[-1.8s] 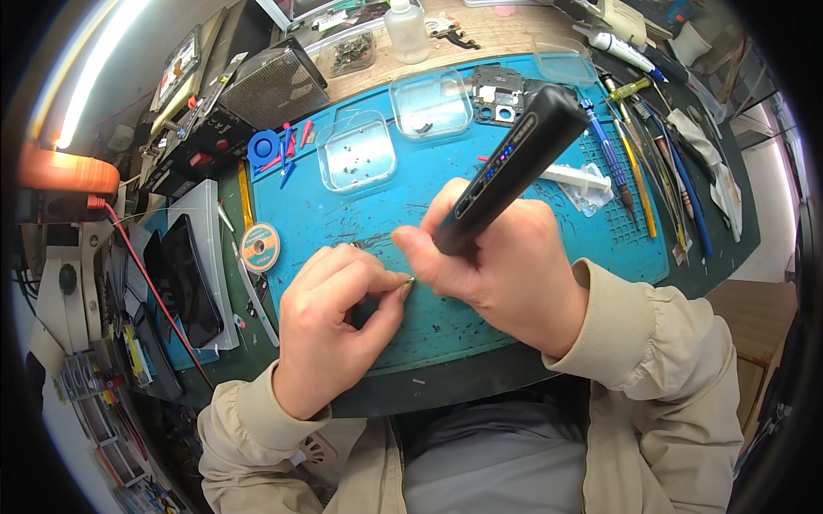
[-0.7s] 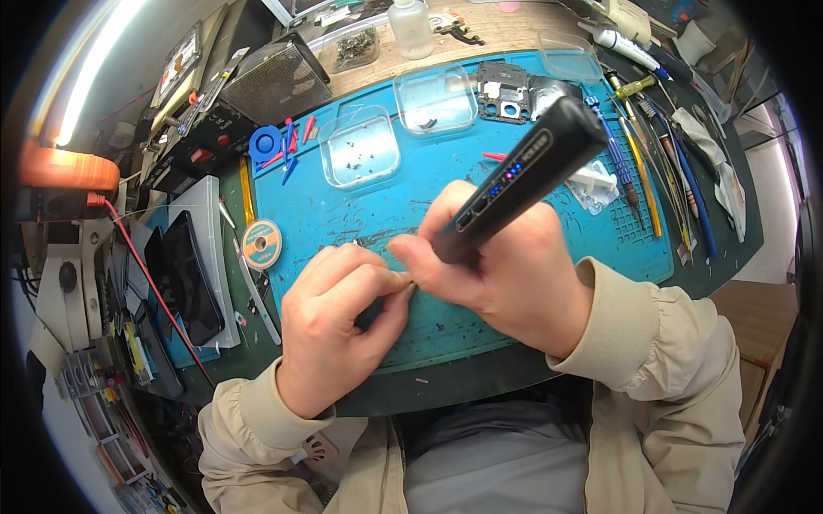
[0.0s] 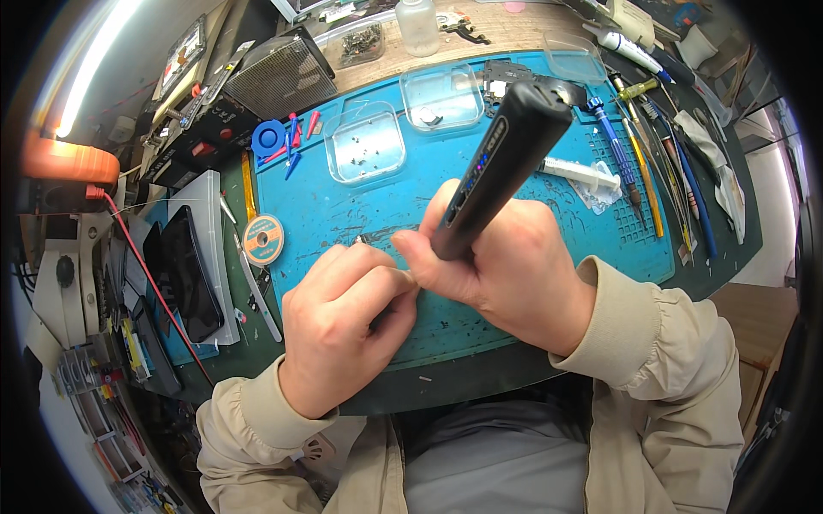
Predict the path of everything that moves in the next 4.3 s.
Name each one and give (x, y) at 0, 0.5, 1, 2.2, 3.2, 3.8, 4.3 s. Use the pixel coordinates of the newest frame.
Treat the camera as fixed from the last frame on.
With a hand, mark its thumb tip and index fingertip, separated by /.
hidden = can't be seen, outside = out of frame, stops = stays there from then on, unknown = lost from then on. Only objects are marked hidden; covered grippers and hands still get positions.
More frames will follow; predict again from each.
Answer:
black rotary grinder pen: (496, 177) (496, 173) (495, 173) (496, 173) (598, 141) (558, 221) (541, 195)
left hand: (399, 291)/(403, 286) (399, 294)/(401, 287) (398, 293)/(401, 285) (398, 293)/(401, 285) (414, 286)/(409, 290) (416, 291)/(406, 290) (416, 293)/(408, 294)
right hand: (394, 247)/(435, 245) (396, 244)/(436, 242) (396, 243)/(435, 243) (397, 241)/(435, 244) (594, 86)/(589, 126) (431, 247)/(460, 247) (422, 244)/(457, 247)

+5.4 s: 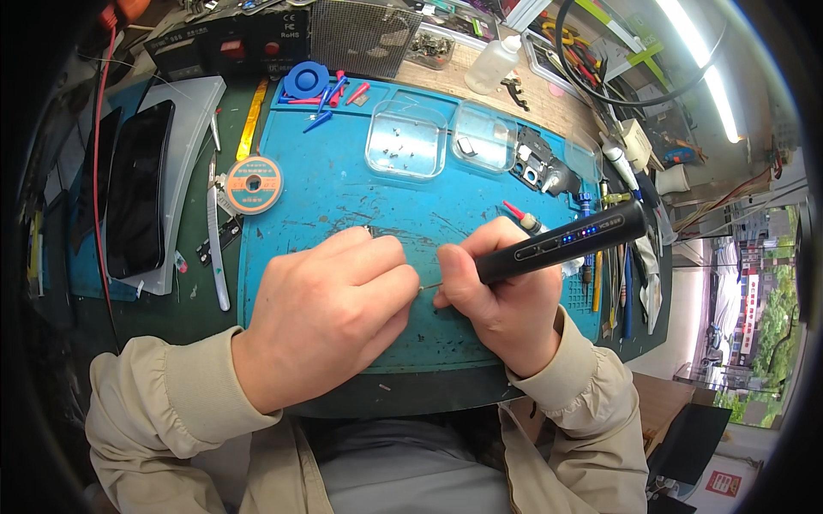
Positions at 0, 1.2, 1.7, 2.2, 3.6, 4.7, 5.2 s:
black rotary grinder pen: (543, 251) (537, 254) (536, 251) (544, 254) (532, 262) (507, 235) (506, 234)
tiny metal phone component: (420, 288) (415, 289) (411, 289) (409, 287) (390, 296) (403, 299) (402, 300)
left hand: (388, 299)/(387, 299) (380, 298)/(389, 293) (376, 299)/(385, 294) (374, 295)/(381, 291) (358, 338)/(378, 302) (369, 367)/(385, 311) (365, 366)/(383, 313)
right hand: (425, 257)/(448, 270) (423, 260)/(449, 272) (419, 261)/(449, 270) (427, 257)/(455, 270) (412, 265)/(443, 280) (392, 256)/(422, 267) (391, 259)/(420, 269)

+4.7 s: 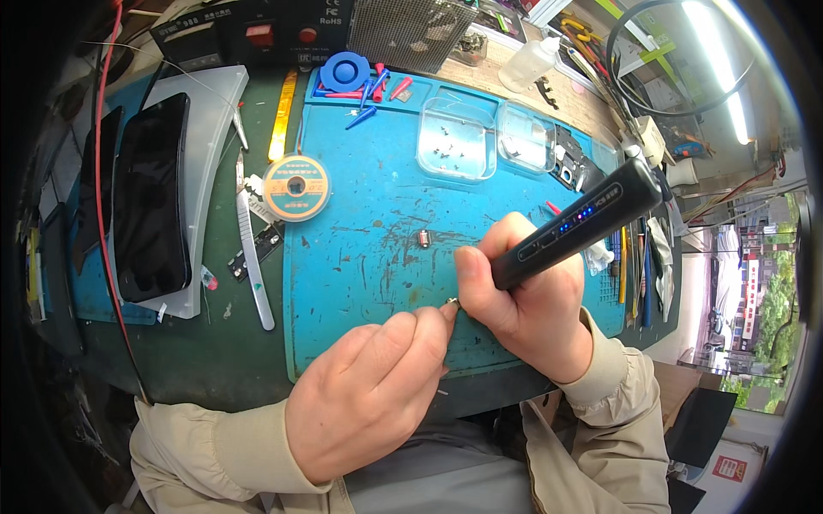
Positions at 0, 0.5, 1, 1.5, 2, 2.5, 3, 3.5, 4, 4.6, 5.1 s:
black rotary grinder pen: (561, 238) (559, 237) (557, 234) (546, 219) (542, 213) (534, 198) (527, 205) (517, 209) (515, 209) (517, 208) (505, 218)
left hand: (418, 372)/(437, 316) (414, 371)/(434, 317) (414, 360)/(432, 316) (406, 359)/(428, 315) (401, 357)/(423, 314) (395, 353)/(422, 312) (389, 348)/(424, 309) (385, 350)/(423, 307) (385, 348)/(426, 307) (383, 350)/(425, 308) (378, 347)/(425, 305)
right hand: (446, 260)/(477, 270) (446, 263)/(476, 272) (444, 259)/(474, 277) (441, 265)/(462, 255) (437, 255)/(470, 272) (437, 253)/(472, 273) (438, 248)/(470, 266) (439, 248)/(470, 262) (437, 249)/(468, 266) (439, 253)/(470, 267) (438, 249)/(471, 260)

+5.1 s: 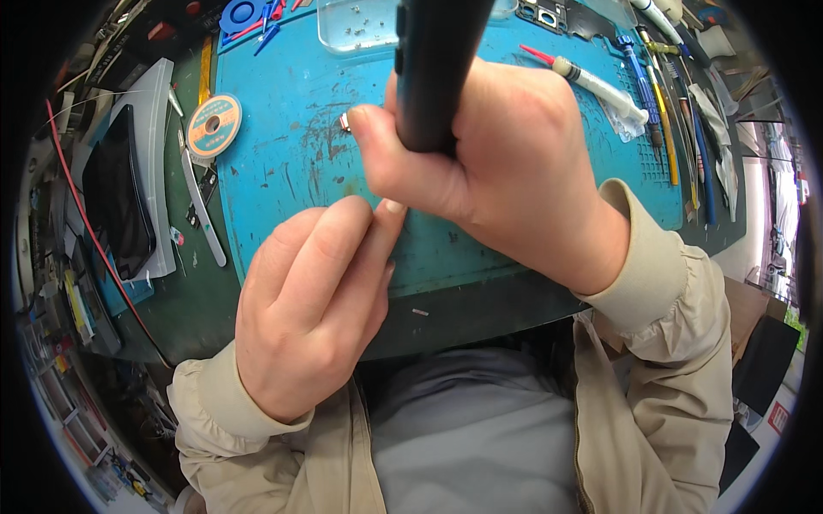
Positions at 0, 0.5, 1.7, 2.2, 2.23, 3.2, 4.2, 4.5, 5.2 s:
black rotary grinder pen: (435, 64) (436, 66) (429, 56) (430, 58) (430, 58) (434, 53) (427, 53) (470, 50) (505, 22)
right hand: (355, 129)/(407, 130) (354, 116)/(407, 121) (354, 123)/(406, 128) (353, 125)/(406, 129) (353, 125)/(406, 129) (351, 124)/(398, 122) (353, 131)/(408, 129) (375, 101)/(421, 118) (391, 83)/(436, 113)

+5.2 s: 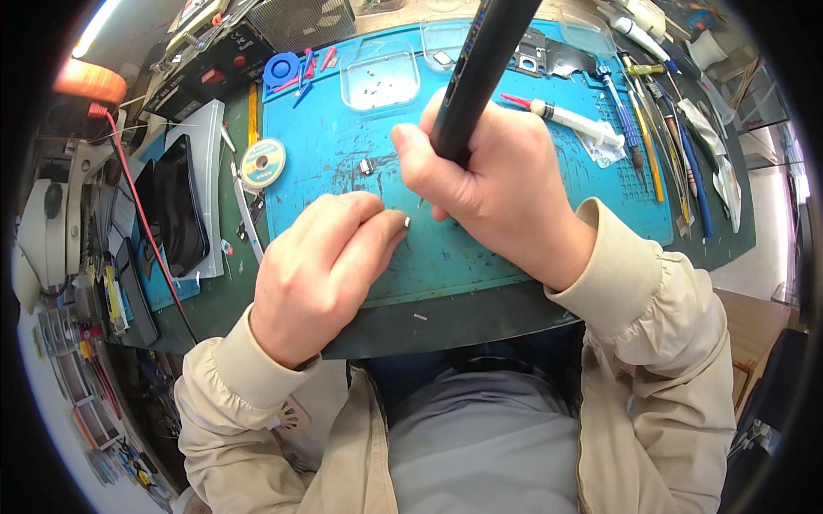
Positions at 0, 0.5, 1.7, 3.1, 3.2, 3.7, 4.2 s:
black rotary grinder pen: (476, 80) (481, 87) (471, 89) (488, 92) stops
right hand: (393, 138)/(429, 158) (391, 154)/(426, 166) (387, 163)/(426, 172) stops

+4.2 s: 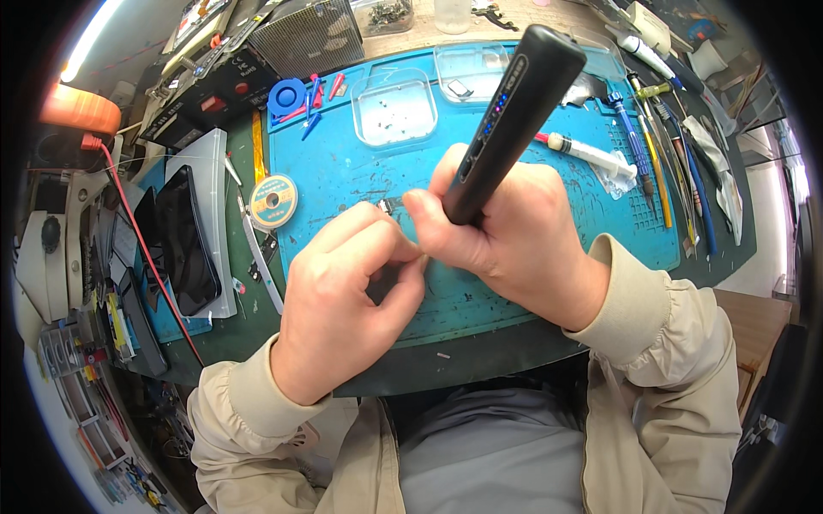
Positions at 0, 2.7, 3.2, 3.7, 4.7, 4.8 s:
black rotary grinder pen: (508, 131) (505, 134) (505, 133) (505, 132) (651, 266) (671, 267)

